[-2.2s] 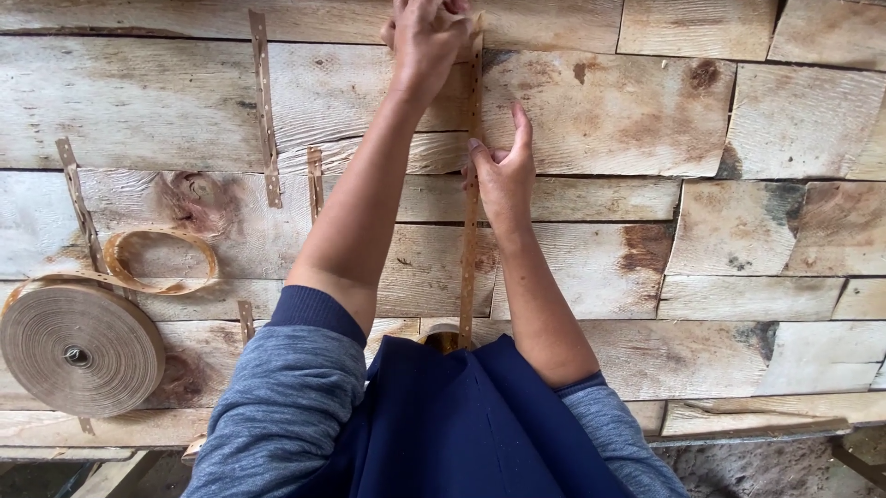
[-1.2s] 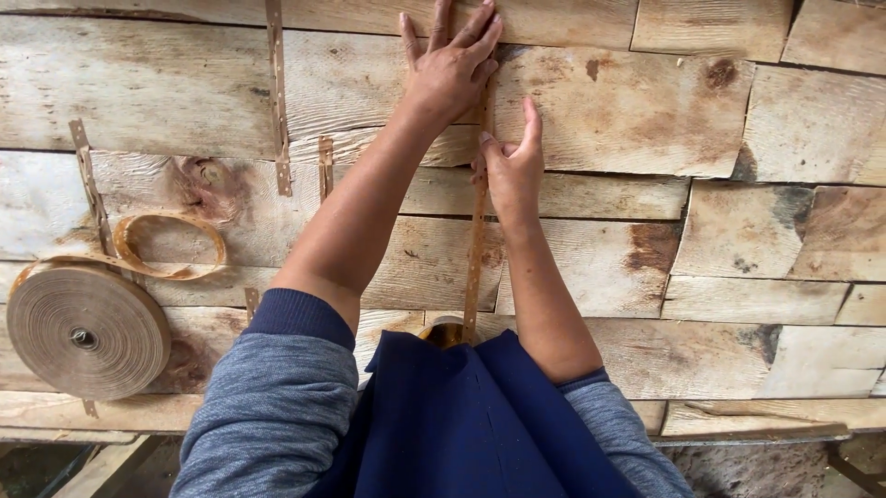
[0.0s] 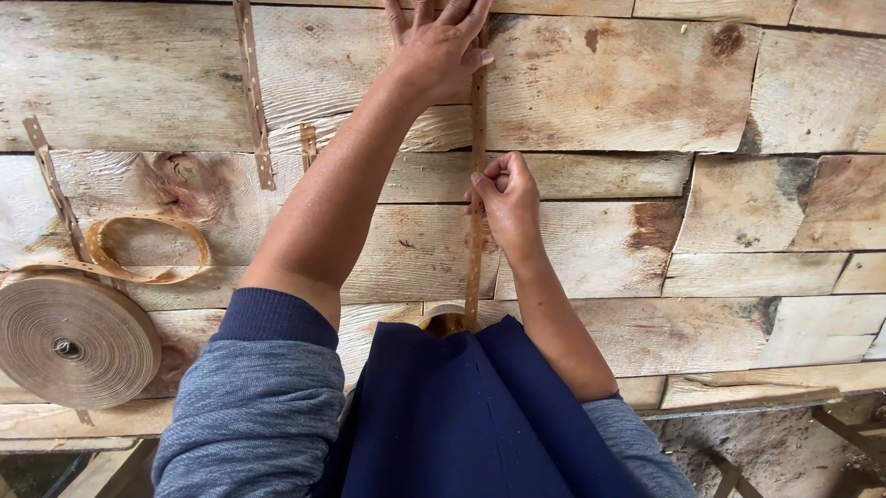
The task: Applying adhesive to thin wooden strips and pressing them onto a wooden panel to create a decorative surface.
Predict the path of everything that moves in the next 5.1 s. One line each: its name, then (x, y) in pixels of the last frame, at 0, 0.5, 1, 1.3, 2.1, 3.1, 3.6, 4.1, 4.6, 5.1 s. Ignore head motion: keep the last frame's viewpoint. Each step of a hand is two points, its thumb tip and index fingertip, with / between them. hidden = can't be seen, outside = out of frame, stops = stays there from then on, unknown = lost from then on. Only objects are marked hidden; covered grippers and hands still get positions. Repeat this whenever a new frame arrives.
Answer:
perforated brown paper tape strip: (475, 235) (476, 234) (475, 237) (474, 240) (476, 245) (535, 246) (506, 231) (504, 229) (501, 212) (500, 232)
left hand: (488, 56)/outside (489, 80)/outside (484, 107)/(495, 64) (488, 125)/(493, 61) (493, 172)/(498, 92) (493, 173)/(493, 87) (489, 174)/(494, 85) (486, 170)/(492, 88) (484, 172)/(488, 79) (488, 176)/(480, 70)
right hand: (474, 174)/(486, 178) (474, 176)/(485, 180) (476, 174)/(487, 178) (474, 173)/(485, 179) (479, 177)/(497, 172) (605, 47)/(638, 41) (478, 30)/outside outside (468, 41)/outside (518, 121)/(531, 86)

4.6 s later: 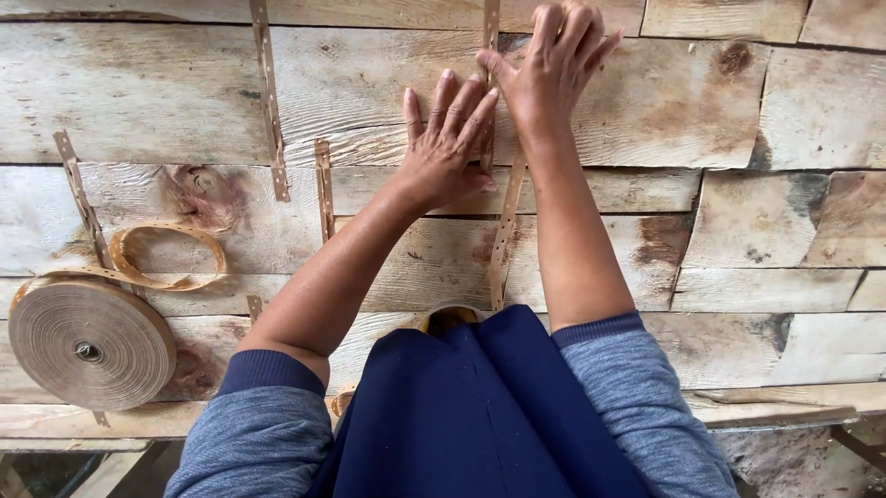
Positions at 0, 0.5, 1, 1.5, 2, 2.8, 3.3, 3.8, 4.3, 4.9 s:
perforated brown paper tape strip: (507, 221) (505, 241) (515, 257) (546, 307) (515, 456) (474, 367) (474, 344) (408, 406) outside outside
clear plastic cup with yellow sponge: (453, 321) (453, 321) (453, 321) (453, 321) (453, 321) (453, 321) (449, 321) (457, 323) (511, 338) (524, 491)
left hand: (489, 182)/(494, 92) (493, 186)/(485, 83) (506, 211)/(493, 87) (544, 290)/(559, 242) (452, 458)/(467, 452) (418, 398)/(414, 418) (427, 380)/(425, 402) outside outside outside/(473, 461)
right hand: (475, 55)/(550, 7) (524, 132)/(536, 98) (475, 190)/(524, 145) (565, 348)/(596, 343) outside (614, 348)/(629, 331) (441, 380)/(427, 346) (448, 372)/(434, 338) (494, 365)/(486, 347) outside

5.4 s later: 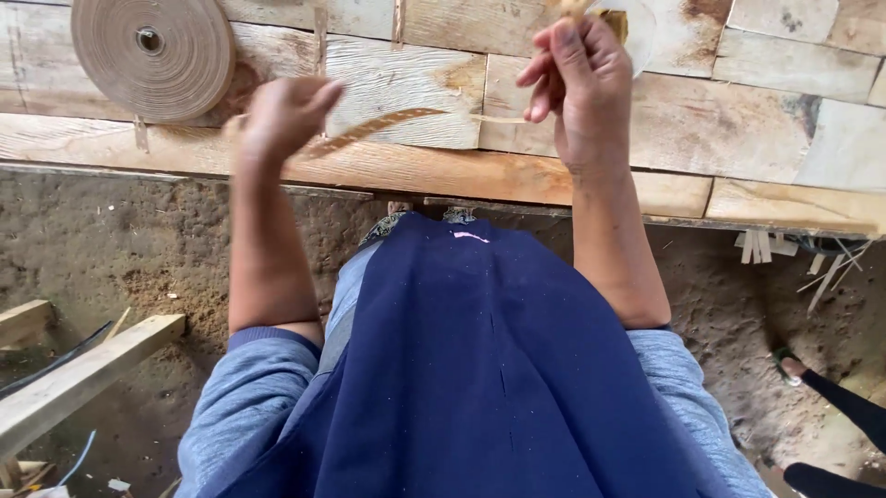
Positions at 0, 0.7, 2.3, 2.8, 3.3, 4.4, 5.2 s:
perforated brown paper tape strip: (395, 118) (474, 134) (486, 111) (482, 108) (481, 108) (479, 129) (480, 138)
left hand: (347, 84)/(318, 121) (471, 52)/(471, 45) unknown
right hand: (554, 29)/(535, 48) (472, 185)/(477, 177) (481, 150)/(481, 151) (474, 146)/(478, 146) (474, 145)/(476, 147) (477, 152)/(478, 156) (474, 161)/(484, 140)

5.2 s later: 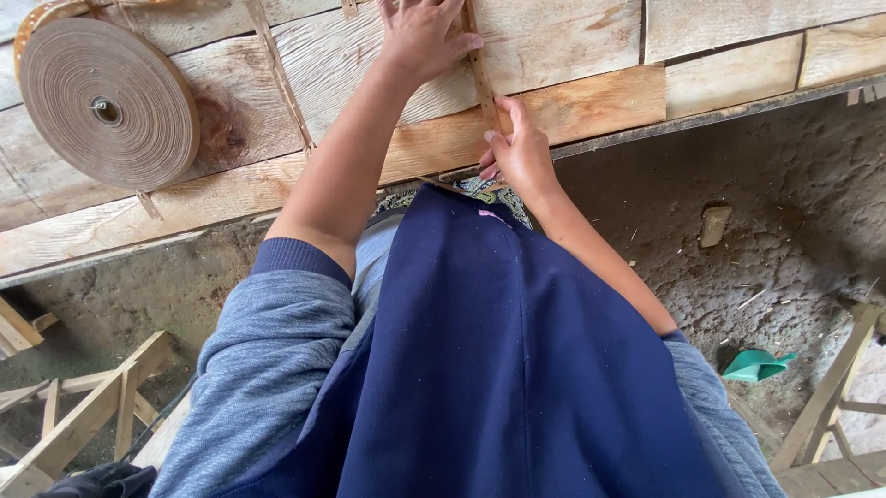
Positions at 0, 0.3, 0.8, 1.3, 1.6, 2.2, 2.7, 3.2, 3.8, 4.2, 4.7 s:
perforated brown paper tape strip: (487, 100) (486, 100) (486, 105) (486, 111) (488, 113) (491, 120) (491, 121) (490, 125) (515, 142) (557, 63) (571, 35)
left hand: (483, 39)/outside (482, 42)/outside (480, 41)/outside (481, 74)/(481, 34) (482, 81)/(480, 37) (489, 92)/(482, 36) (498, 106)/(482, 37) (507, 126)/(484, 35) (508, 129)/(485, 37) (500, 129)/(481, 37) (494, 128)/(483, 36)
right hand: (487, 135)/(492, 103) (486, 135)/(494, 99) (485, 135)/(492, 101) (485, 137)/(493, 101) (485, 137)/(493, 101) (495, 140)/(498, 99) (491, 136)/(496, 111) (497, 135)/(501, 128) (464, 147)/(457, 143) (474, 10)/outside outside

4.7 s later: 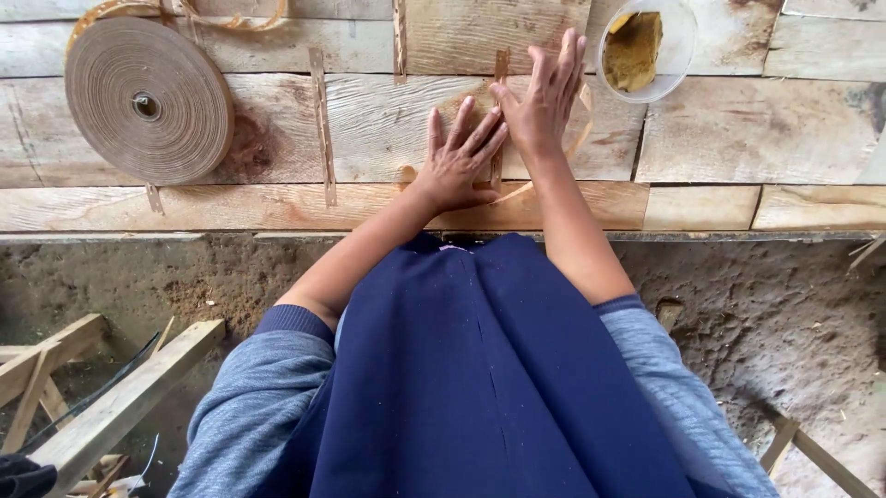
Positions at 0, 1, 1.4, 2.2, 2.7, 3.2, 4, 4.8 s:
perforated brown paper tape strip: (579, 138) (586, 150) (590, 183) (586, 213) (584, 176) (577, 127) (573, 126) (582, 208)
left hand: (498, 197)/(506, 121) (501, 200)/(510, 120) (500, 199)/(503, 125) (503, 170)/(509, 124) (502, 176)/(510, 125) (500, 175)/(506, 128) (495, 164)/(506, 129) (486, 175)/(499, 124)
right hand: (495, 74)/(528, 47) (496, 93)/(532, 77) (491, 142)/(531, 121) (486, 204)/(520, 173) (514, 123)/(532, 116) (493, 73)/(527, 51) (490, 75)/(525, 55) (487, 193)/(514, 159)

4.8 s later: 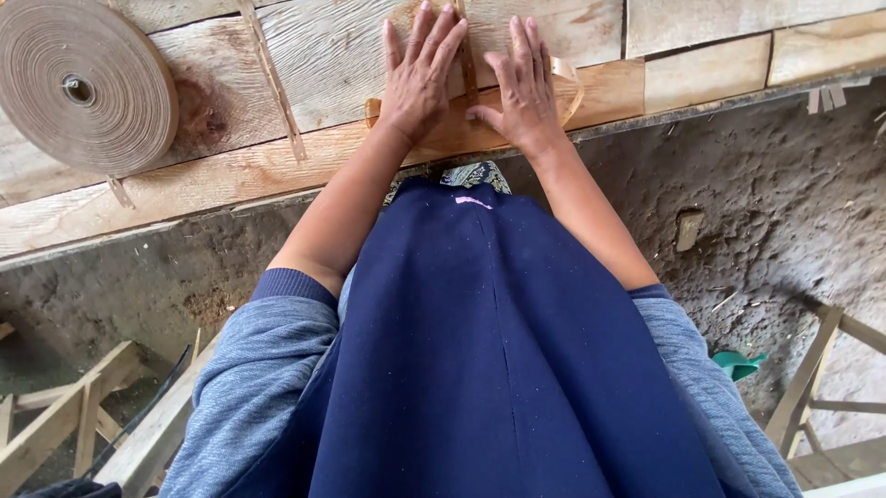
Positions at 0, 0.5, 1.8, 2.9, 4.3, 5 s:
perforated brown paper tape strip: (574, 100) (544, 143) outside outside outside outside
left hand: (461, 90)/(463, 22) (481, 70)/outside outside/(551, 9) outside outside outside
right hand: (467, 111)/(487, 60) (543, 68)/(556, 42) outside outside outside outside

